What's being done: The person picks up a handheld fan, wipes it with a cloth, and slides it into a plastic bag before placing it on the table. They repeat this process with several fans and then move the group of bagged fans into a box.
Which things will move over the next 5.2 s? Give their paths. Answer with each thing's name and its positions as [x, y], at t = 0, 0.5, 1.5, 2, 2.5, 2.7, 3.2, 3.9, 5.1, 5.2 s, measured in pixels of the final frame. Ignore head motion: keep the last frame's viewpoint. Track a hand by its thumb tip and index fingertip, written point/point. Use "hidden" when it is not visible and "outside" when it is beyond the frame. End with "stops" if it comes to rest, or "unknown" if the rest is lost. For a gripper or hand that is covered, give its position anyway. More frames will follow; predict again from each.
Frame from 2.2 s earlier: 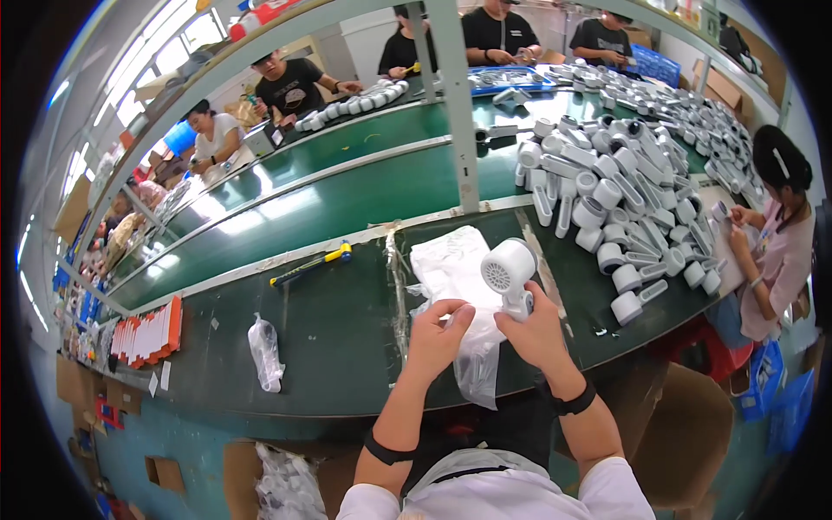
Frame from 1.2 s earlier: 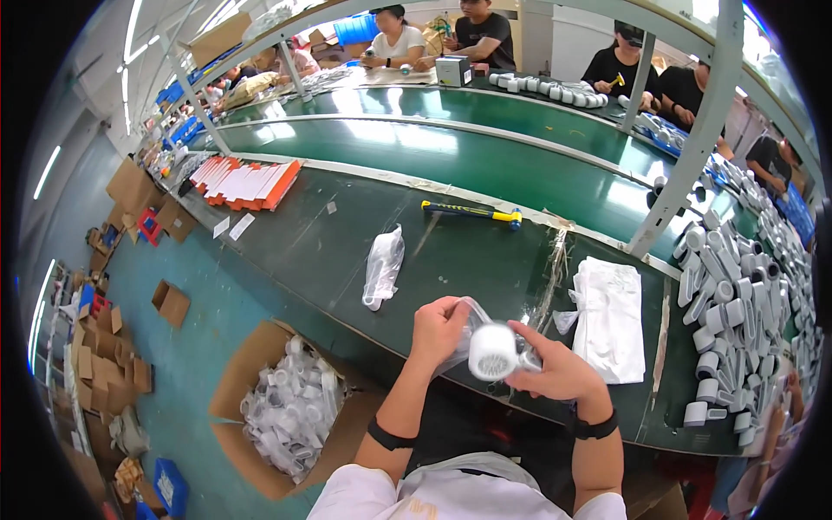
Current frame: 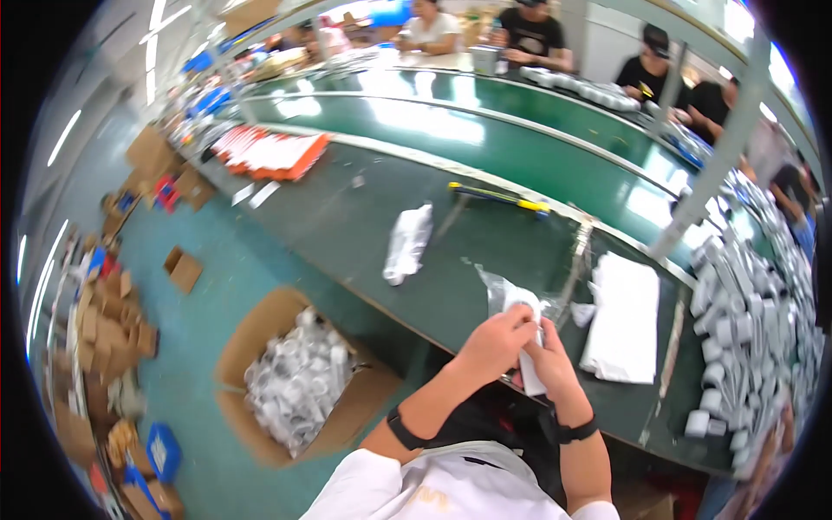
white handheld fan: [526, 333] [563, 332] [563, 318] [531, 297] [477, 258] [451, 249] [437, 249] [463, 256] stops
white handheld fan: [703, 424] [703, 424] [703, 424] [703, 424] [703, 424] [703, 424] [703, 424] [703, 424] [680, 420] [670, 417]
clear plastic bag: [514, 303] [572, 298] [567, 303] [541, 292] [480, 260] [452, 249] [440, 250] [463, 258] stops
left hand: [526, 340]/[533, 328] [536, 327]/[538, 319] [536, 319]/[545, 311] [518, 311]/[530, 313] [472, 294]/[462, 281] [445, 275]/[433, 262] [429, 283]/[412, 274] [460, 309]/[449, 291] [606, 387]/[616, 373] [607, 387]/[615, 375]
right hand: [523, 336]/[532, 317] [555, 331]/[555, 314] [569, 314]/[561, 305] [562, 329]/[564, 328] [535, 385]/[542, 373] [540, 381]/[545, 376] [541, 382]/[544, 381] [559, 397]/[564, 393] [667, 426]/[673, 415] [655, 422]/[663, 412]

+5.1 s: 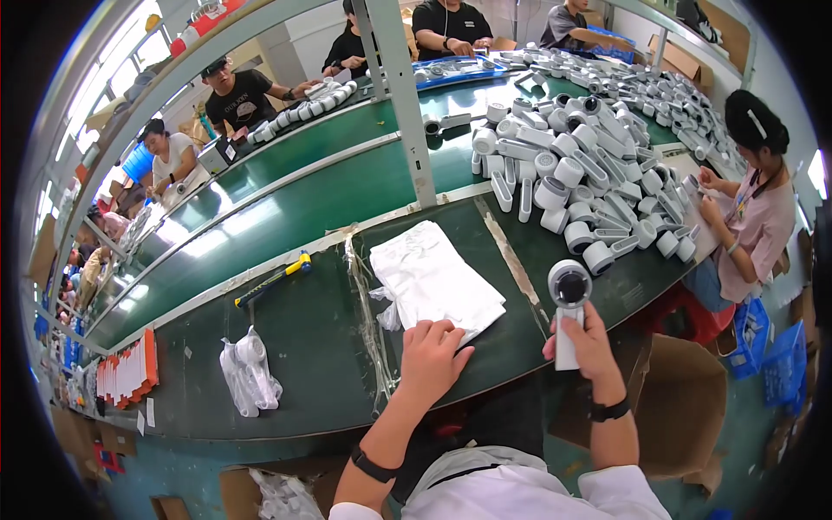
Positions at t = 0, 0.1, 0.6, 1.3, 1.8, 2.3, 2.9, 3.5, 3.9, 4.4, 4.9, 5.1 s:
white handheld fan: [569, 304] [556, 312] [523, 327] [503, 314] [530, 308] [511, 316] [510, 307] [482, 318] [497, 296] [512, 308] [535, 315] [522, 377]
clear plastic bag: hidden hidden hidden hidden hidden hidden [441, 316] [444, 314] [453, 322] [464, 324] [472, 327] [475, 326]
left hand: [465, 349]/[459, 335] [469, 347]/[463, 334] [459, 334]/[456, 327] [461, 322]/[458, 319] [472, 347]/[466, 331] [457, 325]/[456, 321] [433, 316]/[434, 304] [453, 324]/[453, 313] [451, 329]/[450, 321] [460, 316]/[464, 318] [467, 312]/[473, 315] [474, 311]/[483, 311]
right hand: [561, 320]/[560, 305] [545, 330]/[546, 314] [514, 348]/[519, 335] [479, 336]/[496, 319] [503, 325]/[517, 307] [485, 337]/[502, 320] [483, 327]/[499, 308] [463, 347]/[483, 322] [484, 322]/[505, 298] [485, 337]/[505, 316] [514, 345]/[529, 322] [528, 393]/[524, 348]

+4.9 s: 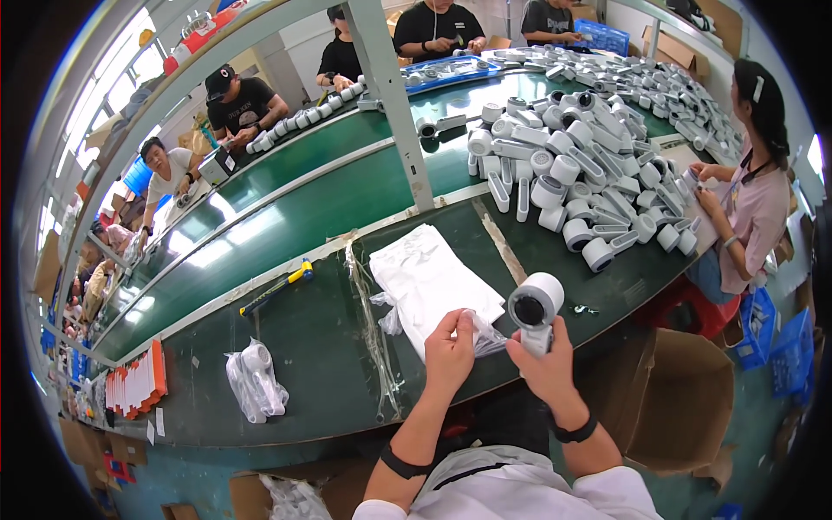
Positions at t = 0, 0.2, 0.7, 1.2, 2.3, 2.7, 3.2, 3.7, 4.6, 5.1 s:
white handheld fan: [536, 315] [524, 376] [479, 362] [386, 414] [293, 497] [287, 438] [354, 353] [344, 367] [271, 364] [272, 370]
clear plastic bag: [473, 328] [477, 327] [400, 340] [261, 434] [266, 490] [274, 437] [345, 353] [334, 365] [272, 362] [273, 370]
left hand: [468, 314]/[474, 316] [475, 312]/[484, 312] [453, 325]/[461, 322] [258, 423]/[257, 426] [288, 487]/[288, 480] [313, 440]/[303, 435] [366, 395]/[348, 379] [347, 374]/[365, 354] [298, 381]/[278, 378] [296, 398]/[258, 391]
right hand: [515, 344]/[530, 322] [530, 392]/[525, 348] [489, 382]/[476, 339] [417, 430]/[395, 393] [323, 497]/[305, 475] [316, 441]/[312, 405] [363, 355]/[367, 335] [367, 369]/[366, 367] [398, 384]/[402, 383] [467, 377]/[468, 375]

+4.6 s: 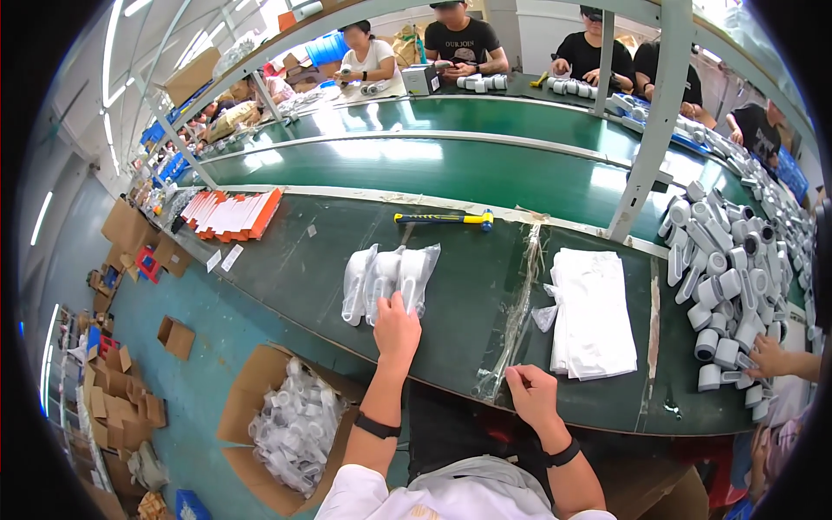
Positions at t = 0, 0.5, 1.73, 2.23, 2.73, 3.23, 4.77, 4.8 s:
white handheld fan: [410, 281] [390, 286] [400, 279] stops
white handheld fan: hidden [731, 358] [709, 376] [711, 348] [670, 398] [653, 387] [644, 336] [642, 337]
clear plastic bag: [412, 279] [392, 287] [402, 281] stops
left hand: [414, 309]/[397, 294] [395, 321]/[365, 292] [422, 333]/[412, 313] [470, 346]/[471, 330] [583, 371]/[583, 362] [593, 357]/[594, 349] [591, 338]/[592, 334] [590, 335]/[592, 332]
right hand: [508, 371]/[510, 371] [574, 402]/[575, 402] [709, 398]/[720, 377] [691, 367]/[707, 367] [634, 407]/[640, 404] [608, 395]/[616, 394] [613, 355]/[630, 350] [612, 357]/[629, 351]

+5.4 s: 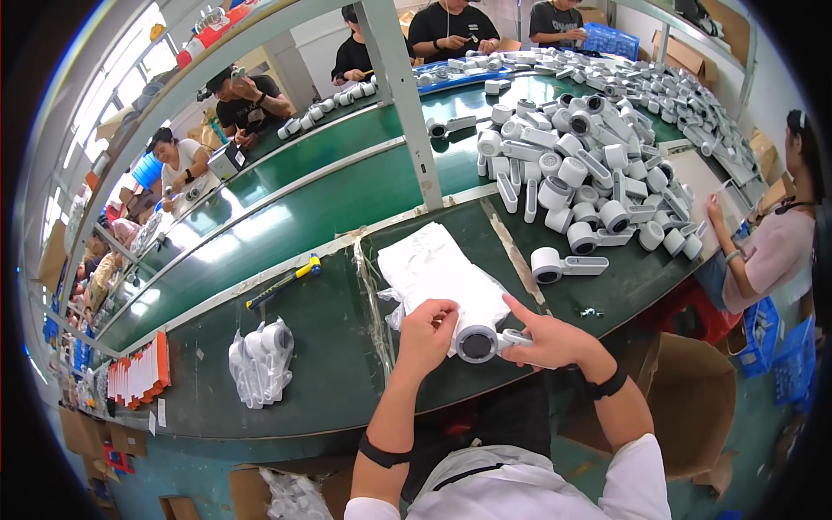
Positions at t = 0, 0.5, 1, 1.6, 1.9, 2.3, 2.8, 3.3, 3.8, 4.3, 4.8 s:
white handheld fan: [490, 343] [486, 315] [483, 313] [484, 304] [472, 306] [418, 315] [412, 313] [424, 314] [424, 310] [401, 302] [330, 341]
clear plastic bag: [462, 302] [457, 300] [462, 300] [471, 303] [470, 301] [421, 308] [417, 312] [421, 306] [425, 313] [405, 311] [331, 344]
left hand: [452, 312]/[451, 306] [450, 323]/[453, 317] [478, 343]/[479, 334] [499, 359]/[502, 352] [446, 324]/[446, 310] [399, 325]/[421, 312] [390, 334]/[409, 328] [430, 344]/[411, 326] [428, 337]/[401, 321] [384, 333]/[395, 325] [310, 364]/[321, 374]
right hand: [507, 353]/[508, 302] [495, 332]/[499, 297] [493, 329]/[507, 289] [495, 308]/[511, 283] [483, 313]/[467, 312] [466, 328]/[466, 317] [439, 336]/[438, 328] [444, 329]/[435, 315] [447, 332]/[444, 324] [433, 361]/[432, 357] [400, 394]/[399, 389]

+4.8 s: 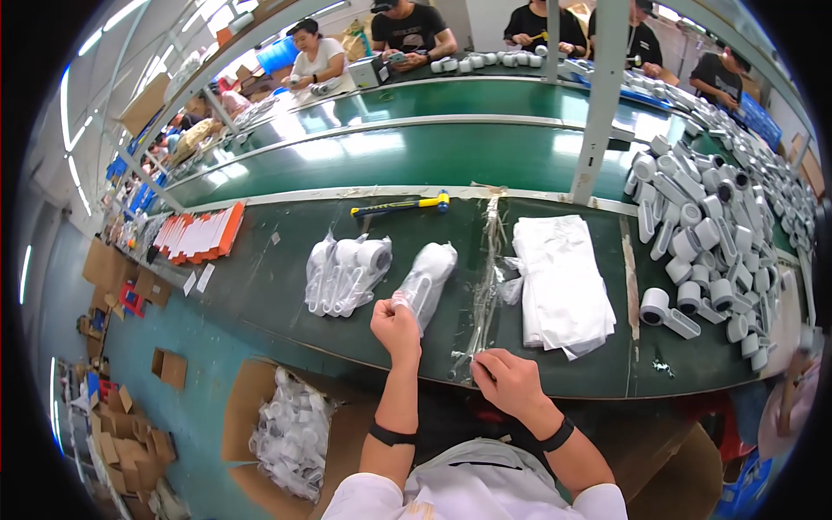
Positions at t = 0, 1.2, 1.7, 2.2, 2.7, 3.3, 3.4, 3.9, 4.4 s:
white handheld fan in plastic bag: [318, 274] [318, 274] [318, 274] [318, 274] [318, 274] [322, 273] [321, 276] [278, 312] [243, 423]
white handheld fan: [339, 274] [339, 274] [339, 274] [339, 274] [340, 272] [344, 272] [345, 273] [298, 304] [252, 415]
white handheld fan: [363, 273] [363, 273] [363, 273] [363, 273] [363, 272] [367, 266] [367, 266] [318, 290] [257, 402]
white handheld fan: [424, 281] [385, 273] [384, 277] [383, 277] [386, 273] [393, 265] [392, 266] [348, 290] [267, 392]
clear plastic bag: [339, 274] [339, 274] [339, 274] [339, 274] [340, 272] [344, 272] [345, 273] [298, 304] [252, 415]
clear plastic bag: [364, 274] [364, 274] [364, 274] [364, 274] [363, 272] [367, 266] [368, 266] [319, 289] [257, 402]
clear plastic bag: [424, 285] [385, 278] [383, 283] [381, 283] [384, 278] [392, 269] [392, 269] [347, 292] [268, 393]
left hand: [395, 295]/[402, 310] [369, 315]/[358, 309] [360, 317]/[342, 307] [321, 307]/[306, 298] [377, 304]/[344, 277] [374, 298]/[352, 286] [375, 298]/[354, 286] [336, 327]/[309, 317] [272, 411]/[261, 420]
right hand: [477, 364]/[480, 359] [474, 374]/[480, 372] [475, 372]/[482, 372] [477, 371]/[482, 371] [479, 369]/[483, 368] [490, 362]/[492, 361] [490, 361]/[494, 361] [497, 355]/[501, 355] [492, 356]/[500, 354]

